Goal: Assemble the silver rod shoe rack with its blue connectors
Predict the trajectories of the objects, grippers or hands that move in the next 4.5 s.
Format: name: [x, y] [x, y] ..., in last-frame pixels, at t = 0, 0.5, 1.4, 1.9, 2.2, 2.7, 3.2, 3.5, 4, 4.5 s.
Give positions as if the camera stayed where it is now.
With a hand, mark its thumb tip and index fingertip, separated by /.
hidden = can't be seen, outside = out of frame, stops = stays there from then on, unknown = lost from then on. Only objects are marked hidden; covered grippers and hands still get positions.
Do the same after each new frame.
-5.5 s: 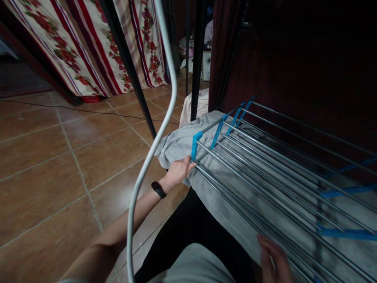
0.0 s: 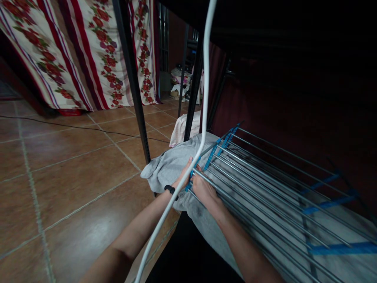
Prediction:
right hand: [195, 176]/[192, 173] [194, 177]/[191, 168] [195, 176]/[194, 165] [195, 175]/[192, 165] [195, 175]/[192, 165] [194, 179]/[191, 174] [194, 178]/[191, 173] [194, 179]/[193, 174] [223, 187]/[222, 178] [223, 188]/[219, 187]

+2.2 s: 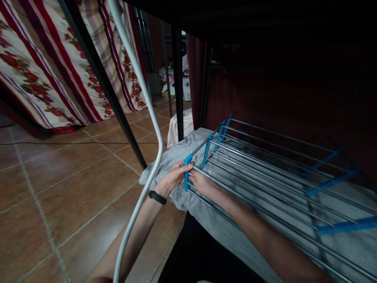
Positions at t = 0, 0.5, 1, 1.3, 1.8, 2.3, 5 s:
left hand: [193, 167]/[193, 167] [194, 167]/[193, 166] [193, 167]/[193, 166] [193, 167]/[194, 166] [186, 159]/[193, 164] [192, 148]/[200, 160] [202, 134]/[197, 140]
right hand: [189, 176]/[186, 166] [189, 179]/[186, 174] [189, 178]/[186, 173] [189, 179]/[189, 174] [216, 185]/[215, 175] [217, 185]/[214, 184] [278, 168]/[268, 164]

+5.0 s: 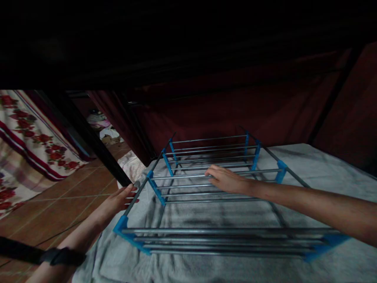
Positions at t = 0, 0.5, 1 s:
left hand: [134, 185]/[138, 190] [152, 161]/[152, 166] [164, 151]/[162, 155]
right hand: [213, 178]/[206, 178] [216, 153]/[212, 149] [196, 153]/[197, 154]

